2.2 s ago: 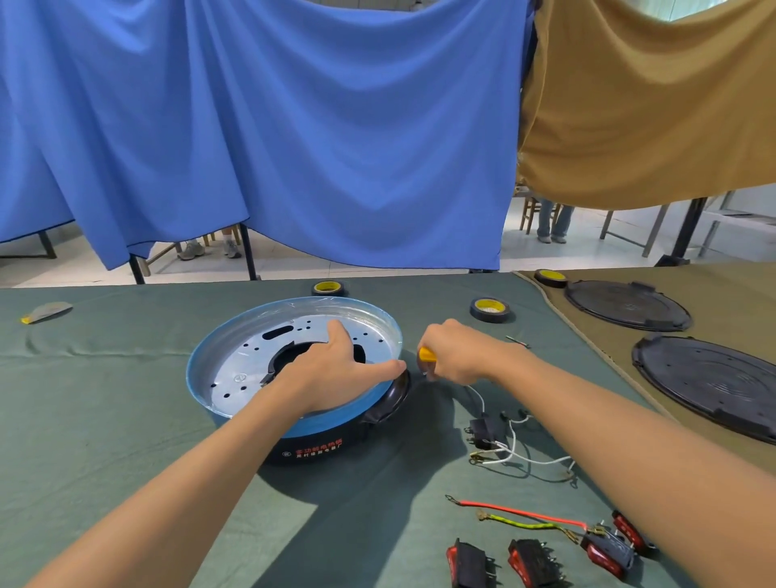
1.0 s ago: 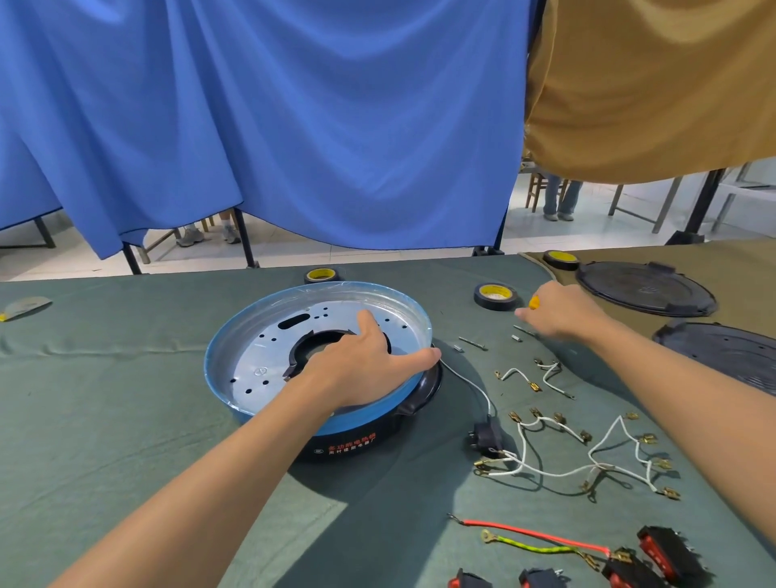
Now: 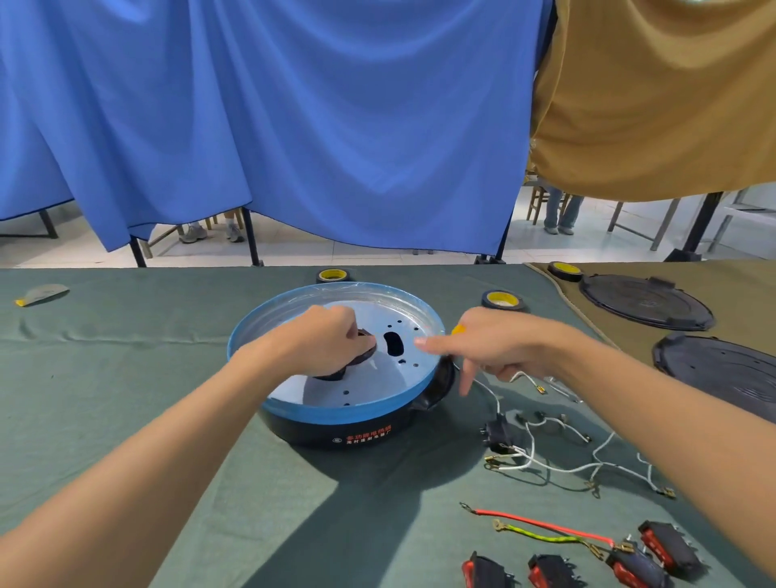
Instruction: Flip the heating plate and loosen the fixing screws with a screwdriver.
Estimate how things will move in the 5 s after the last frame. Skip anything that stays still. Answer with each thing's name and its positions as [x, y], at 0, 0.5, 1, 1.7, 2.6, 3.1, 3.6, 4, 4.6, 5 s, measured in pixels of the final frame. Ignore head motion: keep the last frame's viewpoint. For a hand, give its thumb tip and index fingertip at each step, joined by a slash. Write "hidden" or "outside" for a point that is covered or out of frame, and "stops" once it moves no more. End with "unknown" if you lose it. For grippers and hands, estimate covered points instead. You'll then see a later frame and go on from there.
round blue heating plate with black base: [339, 356] [342, 366] [324, 440] [316, 431] [316, 432] [313, 432] stops
yellow-handled screwdriver: [458, 330] [446, 325] [383, 326] [459, 286] [438, 314] [428, 327] [428, 323] [419, 320] [428, 324] [431, 327]
left hand: [373, 334]/[350, 348] [367, 349]/[350, 359] [384, 386]/[376, 360] [404, 399]/[402, 362] stops
right hand: [415, 342]/[449, 367] [440, 355]/[439, 354] [369, 351]/[334, 336] [462, 244]/[456, 220] [435, 276]/[430, 262] [415, 278]/[431, 288] [421, 287]/[433, 288] [390, 305]/[432, 312] [409, 311]/[436, 315] [410, 316]/[453, 327]

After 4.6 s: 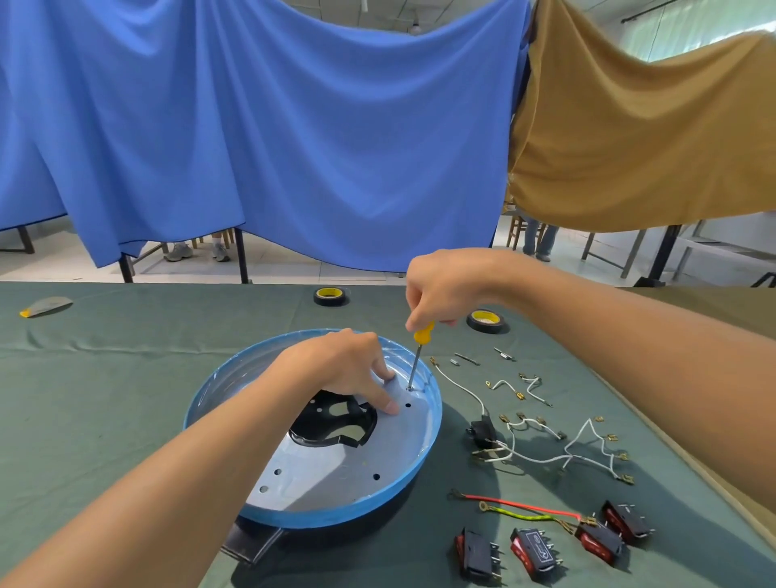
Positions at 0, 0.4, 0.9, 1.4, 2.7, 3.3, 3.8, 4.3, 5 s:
left hand: [402, 405]/[396, 368] [403, 404]/[397, 367] [403, 404]/[396, 368] [402, 406]/[397, 369] [403, 403]/[398, 366] [404, 399]/[399, 365] [403, 401]/[398, 366] [402, 406]/[396, 368] [404, 386]/[407, 386]
right hand: [407, 322]/[430, 325] [408, 326]/[444, 336] [416, 340]/[422, 340] [385, 329]/[421, 326] [389, 299]/[436, 322] [401, 322]/[401, 301] [393, 298]/[430, 308] [393, 305]/[421, 310] [388, 304]/[417, 304]

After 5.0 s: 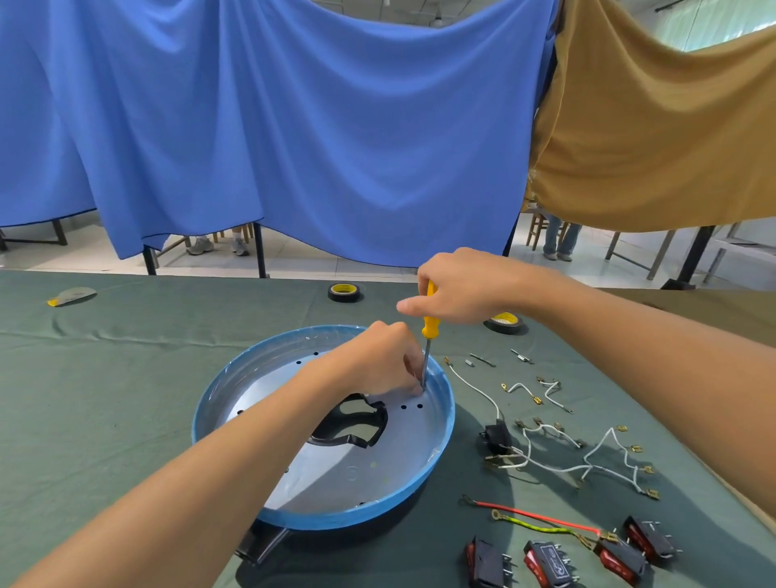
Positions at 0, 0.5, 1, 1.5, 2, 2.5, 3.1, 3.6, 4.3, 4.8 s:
yellow-handled screwdriver: [430, 327] [433, 326] [437, 334] [450, 317] [457, 320] [477, 303] [498, 300] [490, 306] [478, 319] [469, 321]
right hand: [402, 302]/[432, 302] [419, 306]/[416, 301] [430, 331]/[423, 319] [438, 313]/[442, 309] [443, 308]/[453, 308] [471, 284]/[481, 294] [497, 279]/[502, 293] [487, 284]/[490, 297] [471, 285]/[479, 306] [455, 290]/[478, 308]

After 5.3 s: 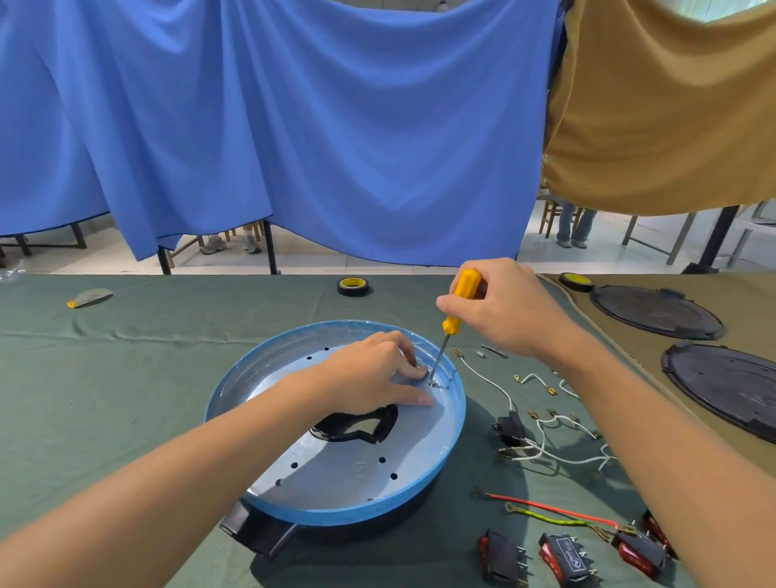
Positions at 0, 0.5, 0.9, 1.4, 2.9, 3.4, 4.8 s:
yellow-handled screwdriver: [452, 323] [450, 325] [426, 331] [451, 331] [443, 325] stops
left hand: [432, 395]/[428, 379] [431, 393]/[428, 376] [432, 393]/[430, 376] [432, 393]/[429, 376] [431, 393]/[428, 372] [431, 393]/[428, 372] [425, 371]/[417, 367]
right hand: [440, 298]/[457, 309] [437, 314]/[462, 323] [409, 322]/[438, 323] [417, 328]/[476, 336] [421, 314]/[447, 313] [401, 297]/[452, 302] [423, 317]/[424, 308]

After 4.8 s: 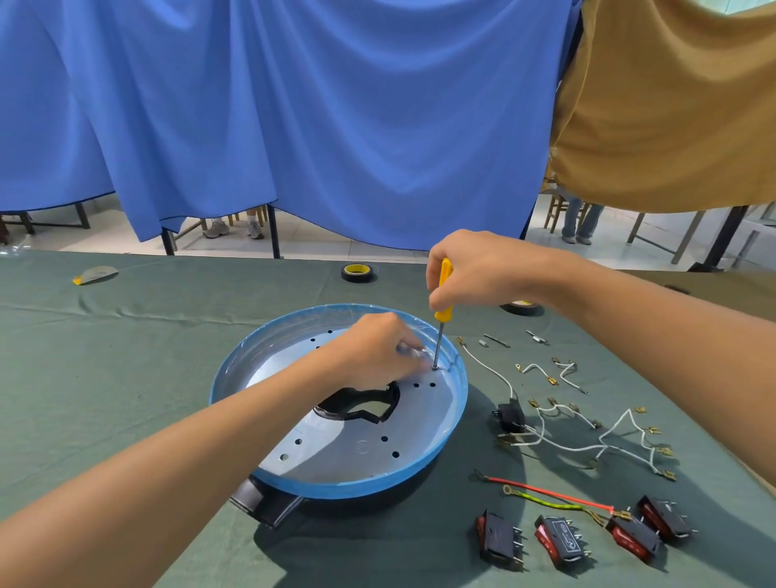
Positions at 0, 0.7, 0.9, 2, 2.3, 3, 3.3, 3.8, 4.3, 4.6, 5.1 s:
yellow-handled screwdriver: [444, 312] [513, 360] [484, 355] [424, 349] [417, 355] [430, 315] [486, 270] [491, 303] [512, 309] [502, 317] [464, 268]
small metal screw: [435, 367] [435, 367] [435, 367] hidden hidden [436, 345] [475, 298] [483, 316] [488, 318] [492, 319] [499, 322]
left hand: [429, 357]/[421, 353] [403, 355]/[372, 378] [416, 360]/[379, 370] [418, 374]/[397, 382] [418, 374]/[401, 380] [420, 375]/[394, 377] [414, 360]/[375, 372] [430, 316]/[415, 320] [429, 318]/[416, 327] [430, 319]/[421, 323] [413, 323]/[390, 319]
right hand: [429, 303]/[430, 294] [443, 345]/[460, 360] [448, 362]/[462, 359] [440, 362]/[448, 356] [429, 373]/[435, 360] [444, 339]/[448, 332] [487, 299]/[483, 297] [492, 319]/[487, 323] [507, 326]/[508, 328] [506, 330]/[506, 336] [449, 231]/[451, 233]

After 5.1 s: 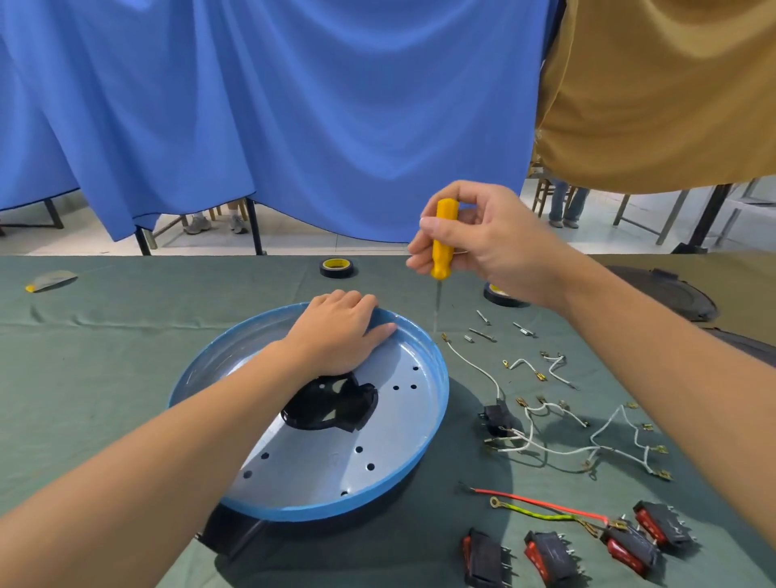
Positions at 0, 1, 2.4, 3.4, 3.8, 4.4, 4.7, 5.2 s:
round blue heating plate with black base: [310, 412] [308, 411] [303, 407] [271, 398] [271, 398] [334, 393] [339, 394] [340, 388]
yellow-handled screwdriver: [441, 262] [411, 329] [414, 310] [419, 315] [409, 354] [491, 290] [475, 301] [481, 282]
left hand: [393, 322]/[369, 317] [390, 317]/[372, 302] [332, 349]/[380, 299] [317, 350]/[350, 291] [315, 349]/[350, 289] [359, 345]/[377, 282] [365, 352]/[377, 281] [372, 359]/[361, 283]
right hand: [423, 222]/[426, 224] [380, 314]/[404, 313] [417, 343]/[422, 327] [419, 352]/[403, 351] [407, 388]/[413, 381] [493, 312]/[484, 312] [486, 314]/[478, 311] [452, 289]/[465, 313]

